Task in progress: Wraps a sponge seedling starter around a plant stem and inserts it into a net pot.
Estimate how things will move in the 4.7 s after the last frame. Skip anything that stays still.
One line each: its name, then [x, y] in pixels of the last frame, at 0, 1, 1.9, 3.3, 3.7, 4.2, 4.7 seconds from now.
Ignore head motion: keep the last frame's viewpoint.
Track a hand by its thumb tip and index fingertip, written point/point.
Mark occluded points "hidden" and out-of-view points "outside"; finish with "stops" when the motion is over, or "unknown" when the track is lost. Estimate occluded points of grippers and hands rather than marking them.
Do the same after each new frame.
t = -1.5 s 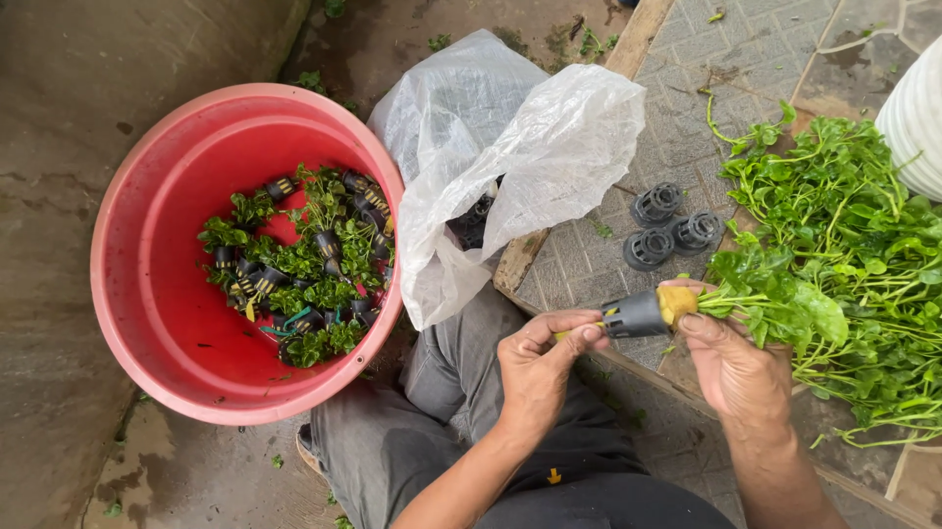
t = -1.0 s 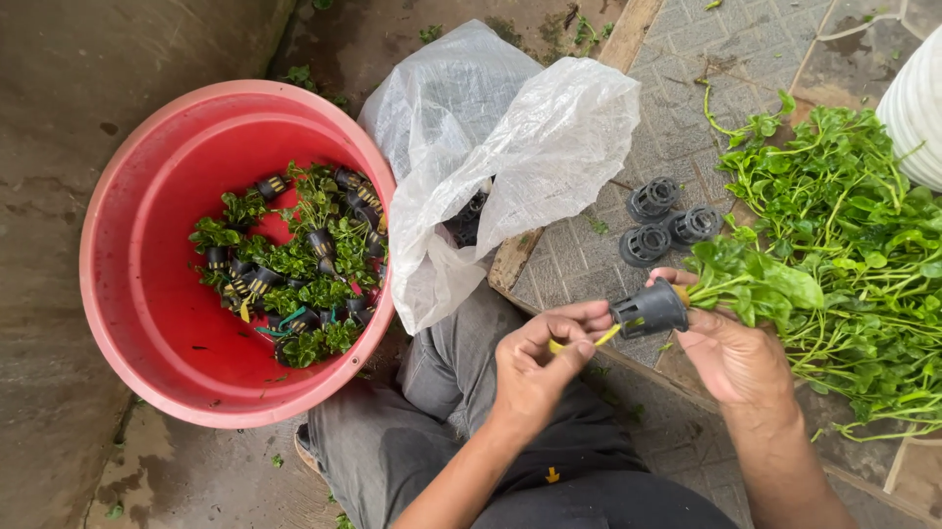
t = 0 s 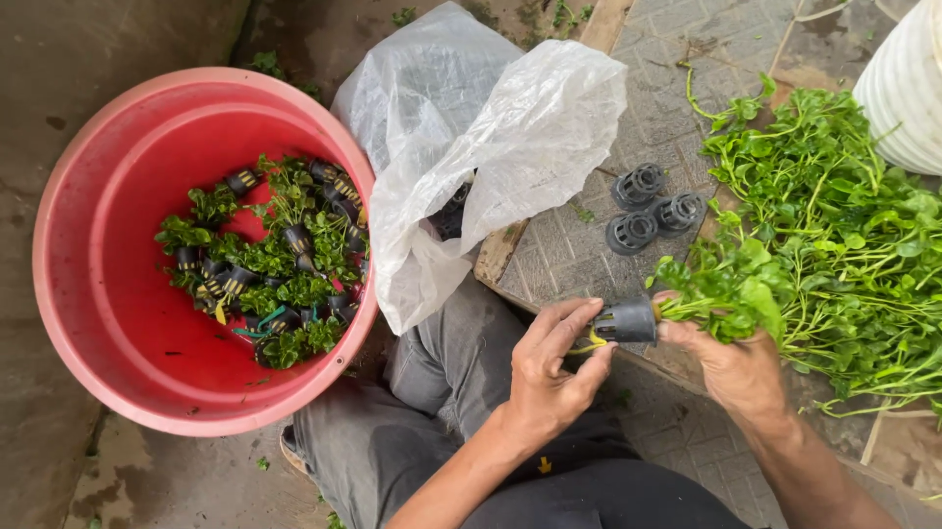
black plastic net pot: [627, 322] [627, 319] [637, 319] [621, 320] [621, 319] [582, 297] [590, 316]
leafy cuttings wrapped in sponge with yellow wick: [717, 295] [725, 296] [718, 295] [704, 290] [672, 280] [665, 295] [661, 330]
left hand: [607, 346]/[596, 300] [610, 351]/[597, 306] [610, 353]/[600, 304] [615, 357]/[592, 302] [615, 356]/[592, 296] [571, 318]/[579, 281] [570, 330]/[579, 286]
right hand: [660, 334]/[660, 305] [675, 320]/[687, 290] [676, 320]/[664, 297] [658, 310]/[657, 280] [650, 300]/[639, 280] [644, 344]/[630, 305] [627, 367]/[631, 322]

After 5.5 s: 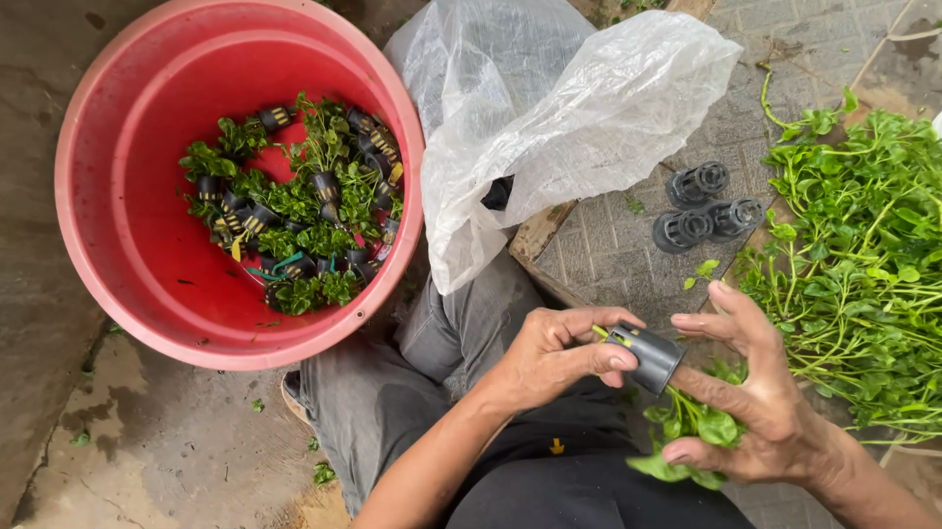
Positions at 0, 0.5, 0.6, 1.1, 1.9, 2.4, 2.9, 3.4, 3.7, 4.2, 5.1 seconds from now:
black plastic net pot: [645, 357] [666, 367] [660, 360] [664, 353] [629, 315] [630, 332] [642, 320] [556, 277] [496, 247] [375, 186] hidden
leafy cuttings wrapped in sponge with yellow wick: [692, 426] [690, 436] [694, 435] [711, 422] [661, 258] [678, 275] [672, 257] [625, 329] [596, 345] [368, 138] hidden
left hand: [627, 362]/[640, 332] [643, 386]/[650, 341] [637, 381]/[647, 334] [638, 372]/[649, 327] [596, 292]/[614, 331] [614, 300]/[628, 335] [611, 348]/[619, 322] [604, 382]/[609, 338] [574, 390]/[580, 363] [397, 375]/[409, 320] [554, 377]/[569, 350]
right hand: [663, 447]/[667, 370] [652, 448]/[657, 370] [661, 455]/[673, 381] [682, 455]/[664, 351] [660, 357]/[675, 320] [646, 363]/[644, 332] [663, 348]/[656, 329] [638, 382]/[628, 353] [601, 385]/[579, 336] [669, 390]/[668, 338] outside

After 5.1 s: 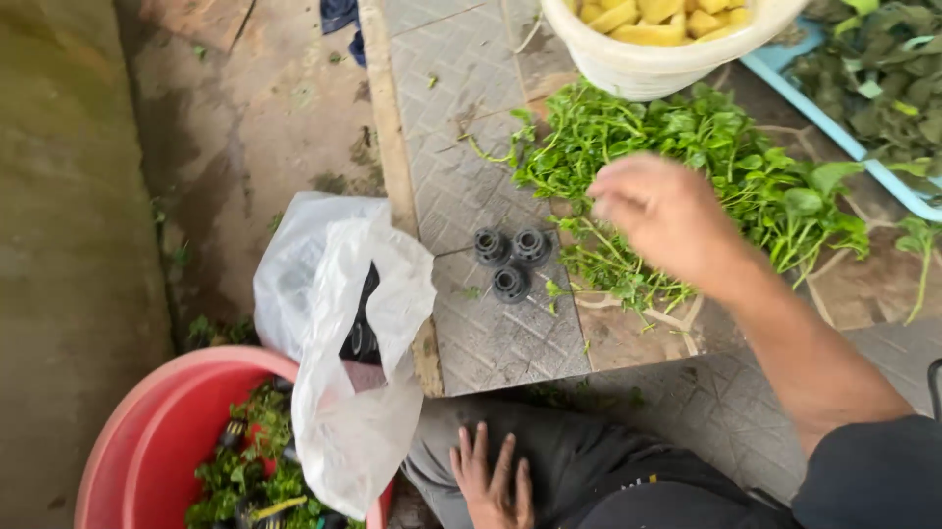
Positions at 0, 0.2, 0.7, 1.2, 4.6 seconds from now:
left hand: [522, 463]/[508, 435] [524, 461]/[506, 433] [524, 460]/[495, 435] [516, 463]/[496, 441] [476, 372]/[485, 366]
right hand: [599, 207]/[591, 195] [708, 51]/[698, 44] [568, 9]/outside outside outside

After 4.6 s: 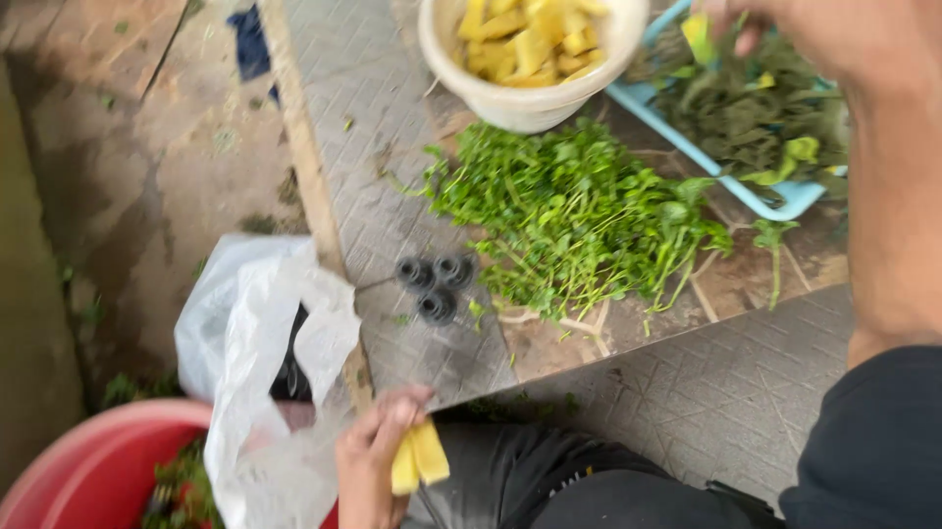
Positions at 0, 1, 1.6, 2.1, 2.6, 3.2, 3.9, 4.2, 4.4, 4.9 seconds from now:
split yellow sponge block: [418, 456] [320, 446] [387, 443] [436, 444] [447, 434] [413, 459] [433, 450] [443, 443] [444, 447] [427, 409]
light green fabric wick strip: [698, 37] [309, 384] [377, 378] [437, 404] [427, 378] [418, 386] [400, 392] [412, 386] [419, 384] [437, 431]
left hand: [410, 411]/[420, 405] [312, 385]/[322, 382] [387, 392]/[401, 386] [430, 401]/[444, 404] [437, 396]/[437, 382] [410, 407]/[419, 408] [426, 410]/[420, 394] [432, 404]/[437, 394] [434, 406]/[448, 393] [405, 388]/[418, 378]
right hand: [673, 38]/[672, 38] [564, 238]/[560, 237] [430, 382]/[409, 371] [435, 404]/[420, 401] [420, 359]/[411, 357] [423, 347]/[416, 348] [403, 385]/[393, 371] [412, 378]/[398, 366] [417, 362]/[406, 357] [451, 434]/[436, 431]

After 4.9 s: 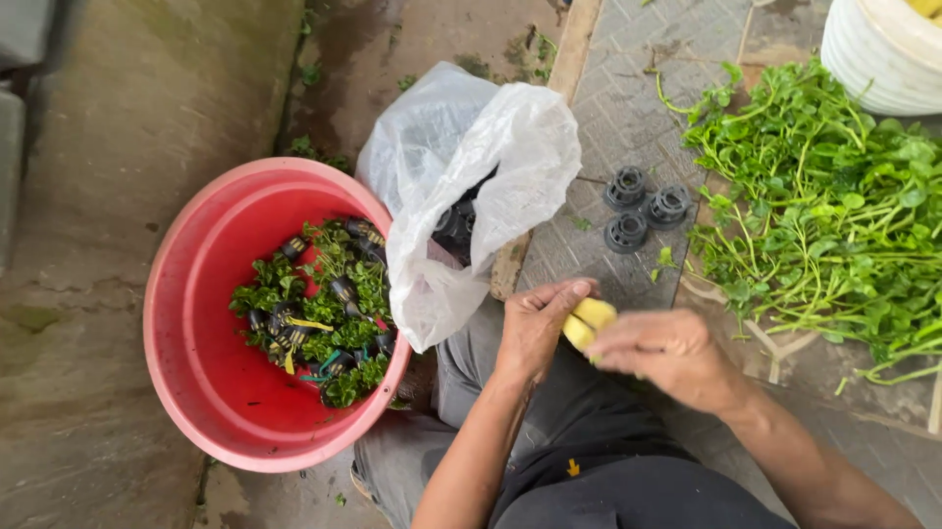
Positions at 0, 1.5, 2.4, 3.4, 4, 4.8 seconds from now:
split yellow sponge block: [587, 322] [611, 285] [616, 244] [630, 288] [660, 323] [681, 318]
light green fabric wick strip: [592, 347] [600, 301] [618, 276] [632, 322] [662, 351] [683, 353]
left hand: [581, 290]/[594, 289] [595, 306]/[596, 284] [589, 259]/[596, 251] [600, 293]/[604, 284] [633, 332]/[643, 323] [656, 330]/[663, 319]
right hand: [611, 360]/[600, 347] [615, 310]/[615, 299] [653, 297]/[644, 285] [665, 336]/[660, 319] [824, 331]/[834, 329] [937, 341]/outside

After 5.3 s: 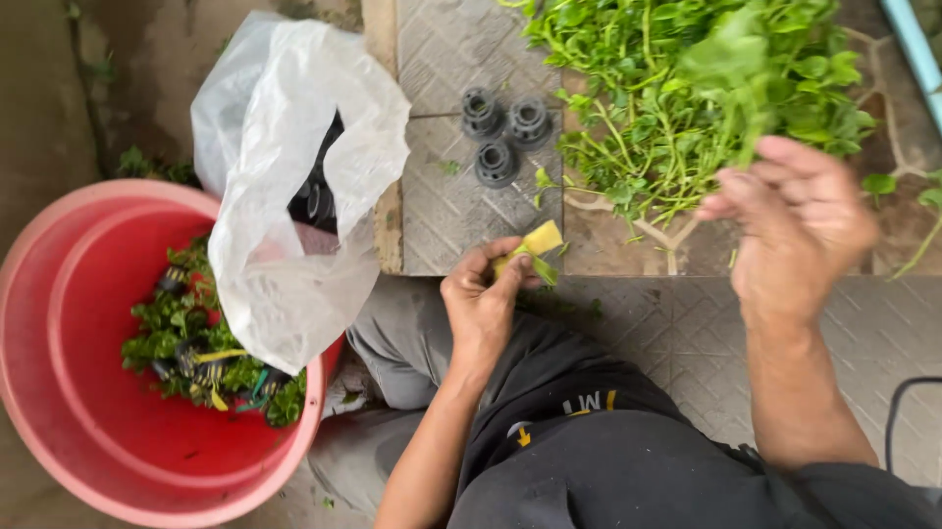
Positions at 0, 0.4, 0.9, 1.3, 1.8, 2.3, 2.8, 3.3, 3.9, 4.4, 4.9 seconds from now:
split yellow sponge block: [539, 241] [526, 237] [544, 242] [546, 240] [539, 280] [534, 317] [528, 310] [510, 312] [493, 260] [520, 262] [551, 245]
light green fabric wick strip: [542, 269] [530, 263] [530, 254] hidden hidden hidden hidden hidden hidden hidden hidden
green leafy plant sprig: [739, 73] [652, 128] [484, 212] [504, 217] [547, 243] [504, 244] [497, 234] [486, 234] [421, 224] [455, 219] [510, 343]
left hand: [521, 258]/[520, 243] [514, 253]/[514, 242] [536, 265]/[533, 242] [532, 260]/[528, 247] [534, 277]/[525, 246] [536, 287]/[537, 279] [530, 286]/[528, 281] [524, 284]/[528, 280] [479, 247]/[482, 239] [506, 258]/[500, 247] [535, 292]/[528, 261]
right hand: [736, 170]/[758, 143] [606, 242]/[609, 223] [549, 273]/[551, 256] [543, 270]/[541, 257] [560, 262]/[557, 244] [537, 263]/[533, 239] [509, 270]/[536, 255] [499, 253]/[509, 247] [520, 279]/[523, 249] [533, 280]/[525, 270] [565, 247]/[556, 254]

